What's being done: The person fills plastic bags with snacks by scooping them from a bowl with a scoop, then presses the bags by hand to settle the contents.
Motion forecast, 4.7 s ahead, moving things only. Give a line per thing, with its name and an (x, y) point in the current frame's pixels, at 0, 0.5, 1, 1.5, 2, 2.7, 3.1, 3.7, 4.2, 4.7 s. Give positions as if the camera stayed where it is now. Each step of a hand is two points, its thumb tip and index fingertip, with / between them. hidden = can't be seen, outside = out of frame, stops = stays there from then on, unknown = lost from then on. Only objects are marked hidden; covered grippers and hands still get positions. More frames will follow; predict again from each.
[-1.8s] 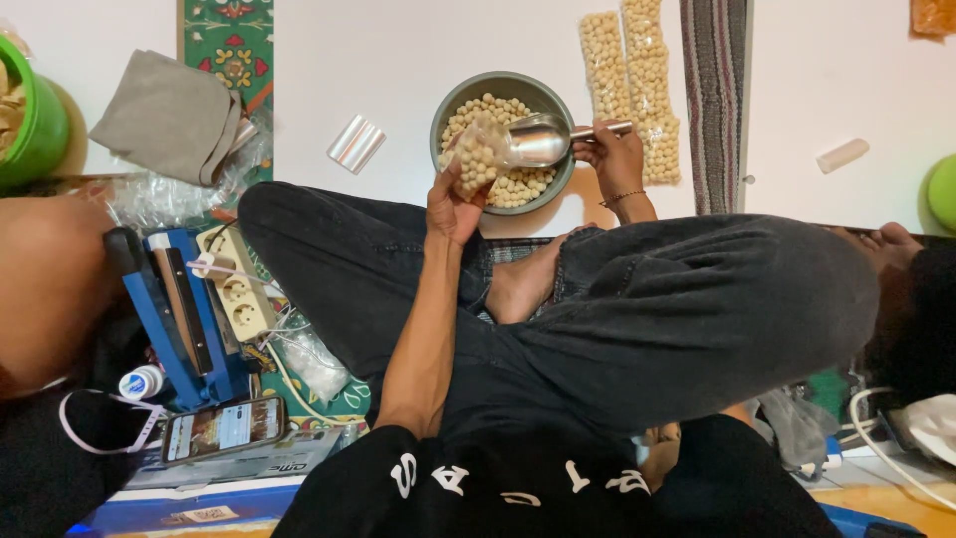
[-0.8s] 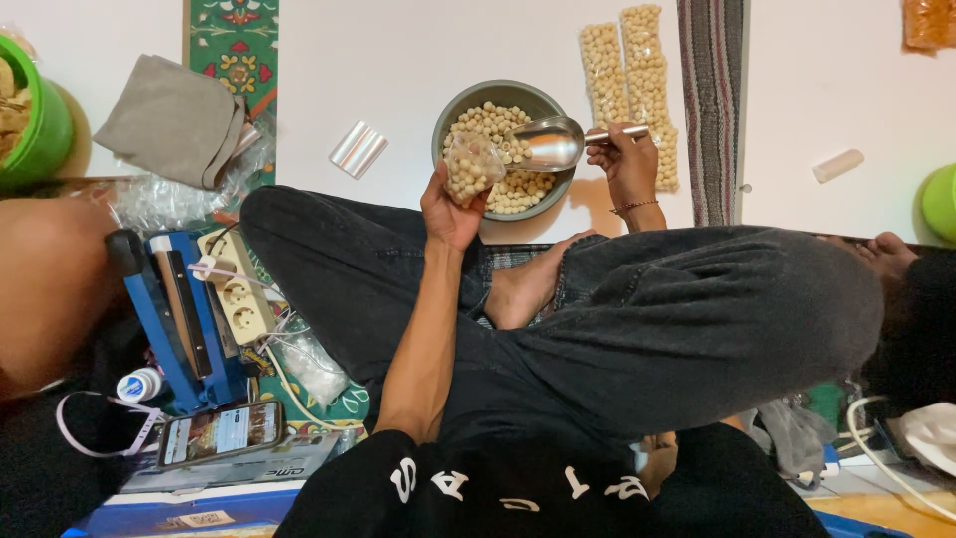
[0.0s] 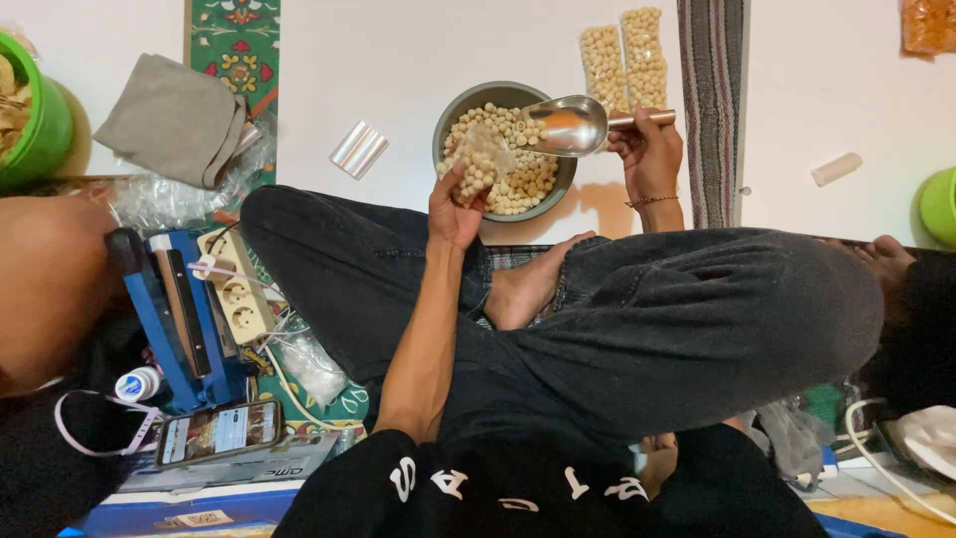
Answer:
metal scoop: (584, 126) (600, 100) (592, 106) (595, 107) (595, 103) (595, 104) (594, 107) (551, 140) (545, 155) (540, 160)
clear plastic bag of round snacks: (480, 163) (491, 164) (495, 166) stops
left hand: (460, 164)/(459, 146) (475, 166)/(475, 147) (477, 162)/(487, 152) (478, 162)/(491, 150) (481, 162)/(489, 142) (480, 162)/(490, 144) (480, 164)/(493, 146) (473, 159)/(485, 133) (480, 156)/(490, 142) (485, 169)/(489, 137)
right hand: (646, 110)/(648, 113) (670, 75)/(664, 75) (662, 74)/(657, 69) (664, 71)/(662, 68) (668, 69)/(667, 64) (670, 70)/(673, 60) (669, 74)/(674, 61) (599, 123)/(606, 122) (618, 128)/(642, 114) (547, 168)/(537, 119)

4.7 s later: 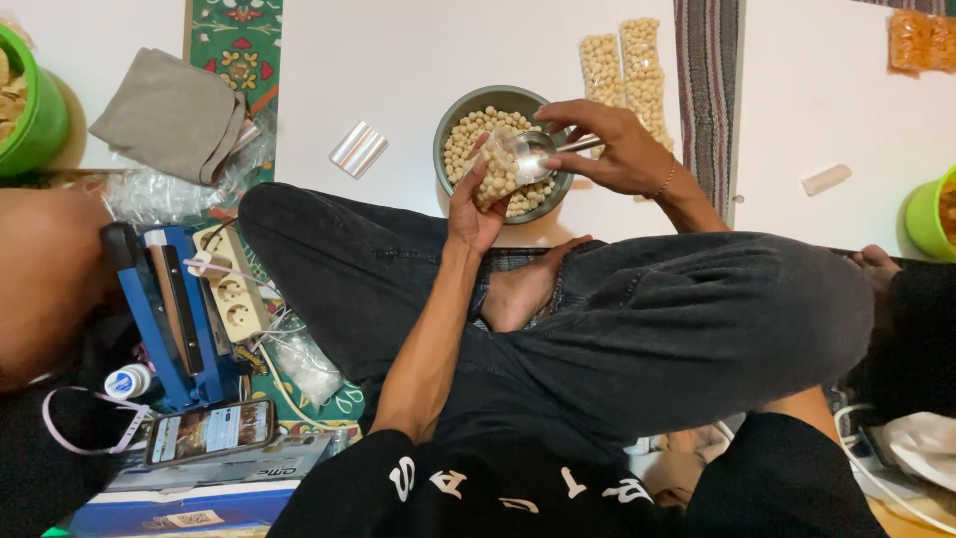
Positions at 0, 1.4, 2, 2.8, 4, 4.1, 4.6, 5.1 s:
clear plastic bag of round snacks: (496, 167) (508, 158) (511, 156) (522, 162) (502, 137) (505, 139) (509, 139) (514, 141)
left hand: (484, 166)/(487, 135) (491, 168)/(491, 132) (495, 165)/(491, 130) (508, 172)/(503, 137) (488, 167)/(490, 131) (494, 164)/(497, 135) (506, 161)/(506, 133) (520, 174)/(508, 124)
right hand: (548, 166)/(538, 116) (524, 123)/(518, 114) (538, 136)/(524, 131) (538, 142)/(515, 101) (541, 129)/(530, 123) (548, 129)/(547, 125) (533, 142)/(536, 117) (538, 129)/(543, 115)

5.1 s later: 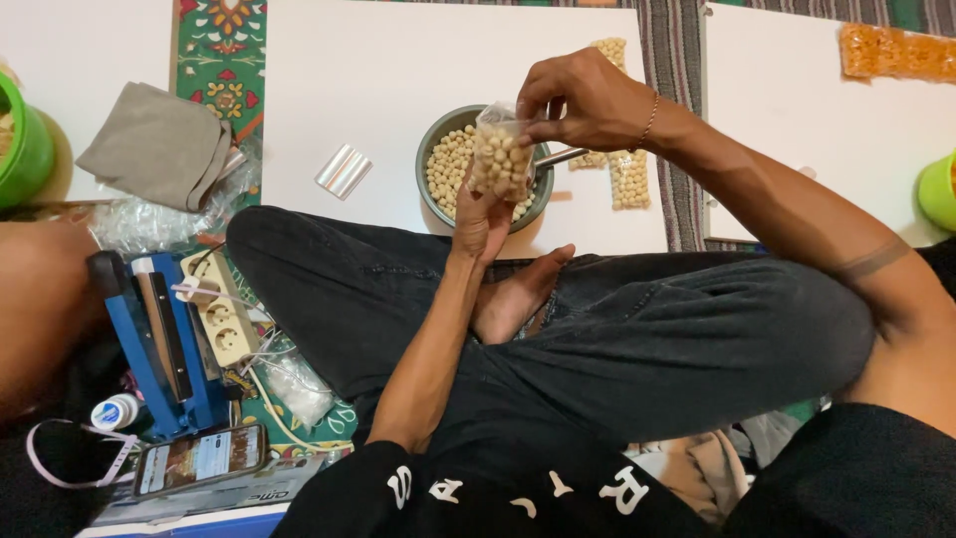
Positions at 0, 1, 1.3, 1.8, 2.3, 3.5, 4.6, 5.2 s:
clear plastic bag of round snacks: (502, 154) (518, 167) (517, 167) (517, 170) (517, 169) (509, 173) (515, 170) (508, 176)
left hand: (508, 186)/(495, 138) (509, 187)/(504, 154) (519, 194)/(509, 151) (528, 200)/(518, 158) (513, 198)/(513, 157) (503, 193)/(502, 159) (520, 200)/(506, 152) (500, 189)/(497, 159)

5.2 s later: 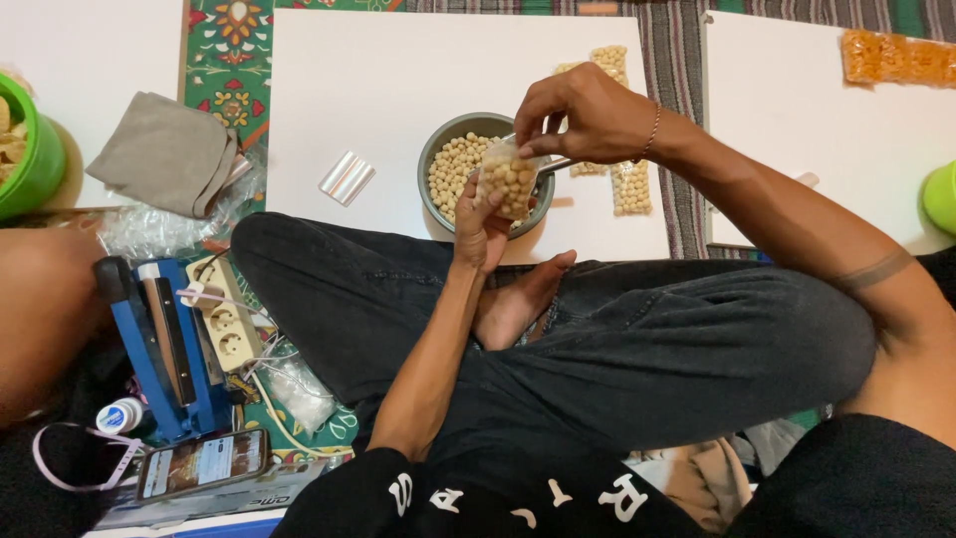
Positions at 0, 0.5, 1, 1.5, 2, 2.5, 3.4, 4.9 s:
left hand: (500, 193)/(496, 163) (507, 196)/(507, 172) (504, 198)/(498, 165) (508, 200)/(502, 174) (508, 199)/(493, 158) (489, 190)/(506, 162) (521, 199)/(509, 160) (529, 218)/(533, 188)
right hand: (530, 155)/(527, 145) (522, 169)/(524, 156) (516, 159)/(522, 149) (525, 173)/(518, 168) (524, 169)/(516, 163) (519, 161)/(518, 151) (533, 170)/(520, 148) (539, 148)/(526, 145)

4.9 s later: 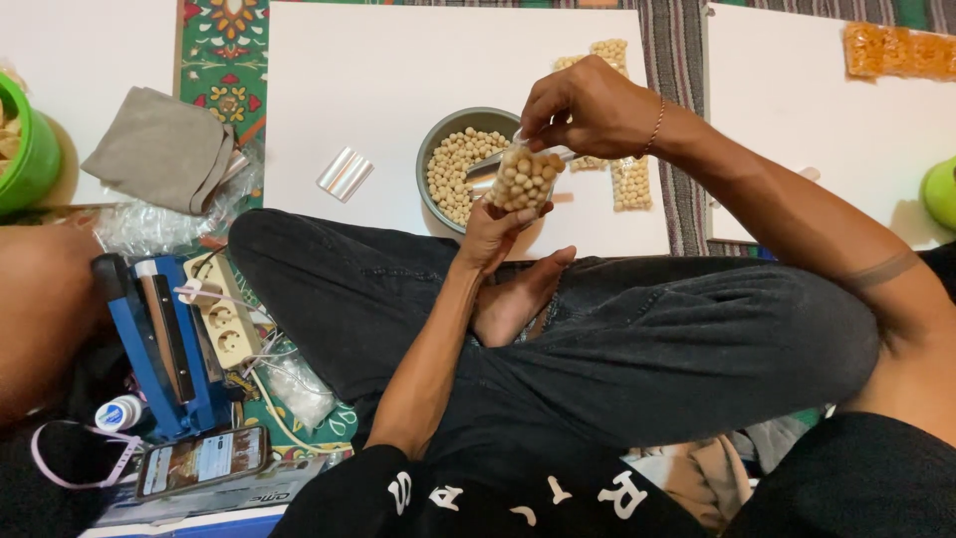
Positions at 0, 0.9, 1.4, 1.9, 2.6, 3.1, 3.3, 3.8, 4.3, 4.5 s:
clear plastic bag of round snacks: (524, 176) (521, 168) (521, 161) (525, 175) (524, 176) (523, 183) (524, 182) (530, 186) (500, 183) (471, 196)
left hand: (530, 214)/(533, 184) (517, 182)/(524, 150) (500, 177)/(513, 131) (509, 183)/(523, 152) (520, 187)/(524, 156) (500, 194)/(521, 154) (513, 196)/(525, 158) (510, 194)/(528, 154) (476, 197)/(488, 164) (449, 209)/(460, 187)
right hand: (540, 143)/(527, 140) (535, 143)/(528, 134) (542, 127)/(536, 120) (538, 149)/(529, 140) (529, 151)/(525, 146) (535, 152)/(526, 144) (535, 154)/(526, 144) (534, 157)/(530, 149) (555, 127)/(550, 90) (577, 147)/(578, 112)

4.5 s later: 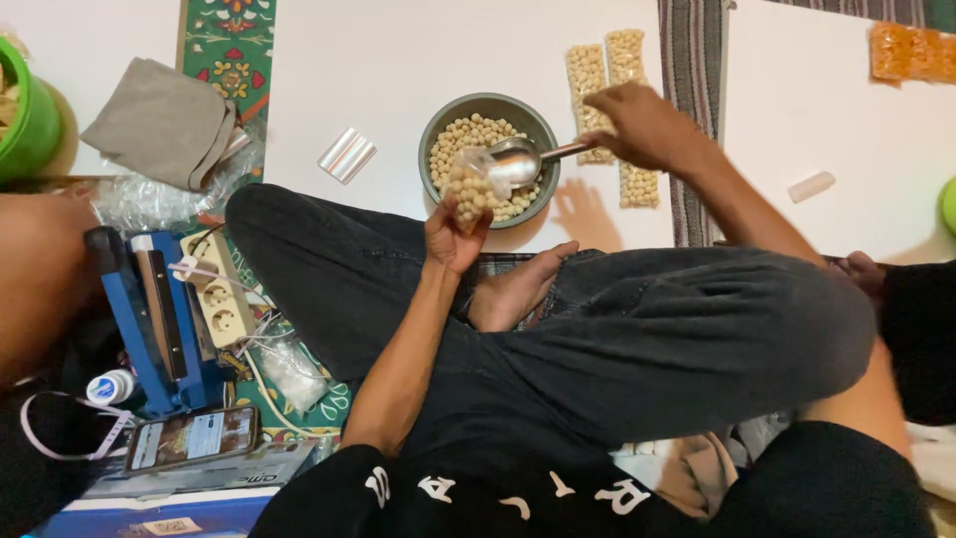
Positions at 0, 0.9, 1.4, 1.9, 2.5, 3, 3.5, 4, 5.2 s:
metal scoop: (526, 160) (548, 136) (534, 142) (545, 120) (542, 123) (540, 129) (556, 98) (543, 134) (538, 118)
clear plastic bag of round snacks: (475, 187) (439, 195) (444, 191) (447, 188) (465, 192) (461, 192) (440, 189) (435, 191) (444, 189)
left hand: (452, 199)/(464, 177) (425, 201)/(438, 182) (431, 200)/(432, 166) (431, 192)/(441, 175) (448, 194)/(455, 174) (446, 197)/(453, 170) (424, 197)/(437, 177) (410, 200)/(434, 177) (429, 199)/(437, 176)
right hand: (583, 139)/(585, 104) (571, 104)/(579, 106) (580, 119)/(575, 121) (609, 94)/(596, 98) (611, 75)/(605, 71) (607, 81)/(606, 69) (630, 62)/(627, 51) (589, 105)/(593, 106) (607, 78)/(592, 79)

